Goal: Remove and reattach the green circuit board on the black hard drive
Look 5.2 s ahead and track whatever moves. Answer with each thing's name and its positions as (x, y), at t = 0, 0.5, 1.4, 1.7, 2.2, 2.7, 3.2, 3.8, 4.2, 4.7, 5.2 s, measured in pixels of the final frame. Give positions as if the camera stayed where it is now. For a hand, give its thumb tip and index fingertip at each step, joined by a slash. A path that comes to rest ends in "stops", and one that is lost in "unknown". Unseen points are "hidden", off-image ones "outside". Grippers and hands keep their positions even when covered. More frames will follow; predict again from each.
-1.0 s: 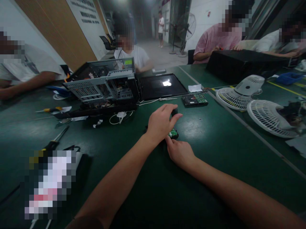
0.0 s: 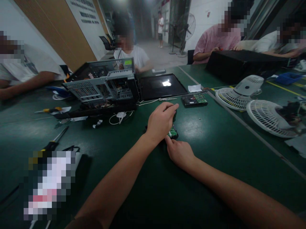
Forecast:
left hand: (174, 111)/(179, 106) (181, 115)/(181, 107) (182, 116)/(183, 111) (180, 115)/(185, 110) (181, 115)/(184, 108) (179, 115)/(182, 109) (178, 114)/(183, 109) (181, 115)/(177, 111) (175, 112)/(178, 107) stops

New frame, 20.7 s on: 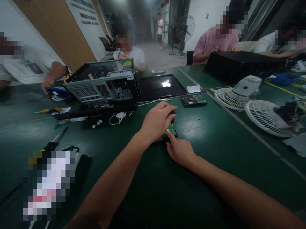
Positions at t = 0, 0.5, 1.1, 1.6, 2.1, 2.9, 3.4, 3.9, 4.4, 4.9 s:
right hand: (169, 143)/(167, 132) (187, 127)/(186, 121) (201, 119)/(199, 117) (200, 119)/(200, 119) (202, 117)/(202, 117) (165, 134)/(165, 133) (165, 135)/(166, 137) (174, 129)/(174, 129) (175, 127)/(174, 127) (175, 128)/(172, 125)

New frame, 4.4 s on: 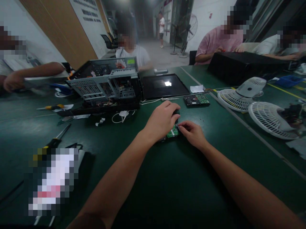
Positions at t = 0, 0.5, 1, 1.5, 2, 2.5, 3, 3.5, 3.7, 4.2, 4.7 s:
black hard drive with green circuit board: (170, 133) (170, 133) (166, 131) (168, 129) (171, 129) (171, 125) stops
small dark-handled screwdriver: (176, 114) (173, 113) (163, 105) (164, 106) (164, 106) (163, 106) (163, 107) stops
left hand: (178, 114)/(181, 110) (176, 112)/(179, 108) (166, 105)/(167, 100) (168, 105)/(170, 101) (169, 107)/(171, 102) (166, 107)/(169, 102) (167, 109)/(169, 104) (167, 109)/(169, 104) (167, 109)/(169, 104) (167, 109)/(171, 104) (171, 108)/(173, 104)
right hand: (179, 127)/(178, 126) (179, 127)/(176, 124) (177, 137)/(174, 113) (174, 140)/(175, 115) (173, 141)/(181, 122) (179, 137)/(178, 126) (179, 135)/(176, 131) stops

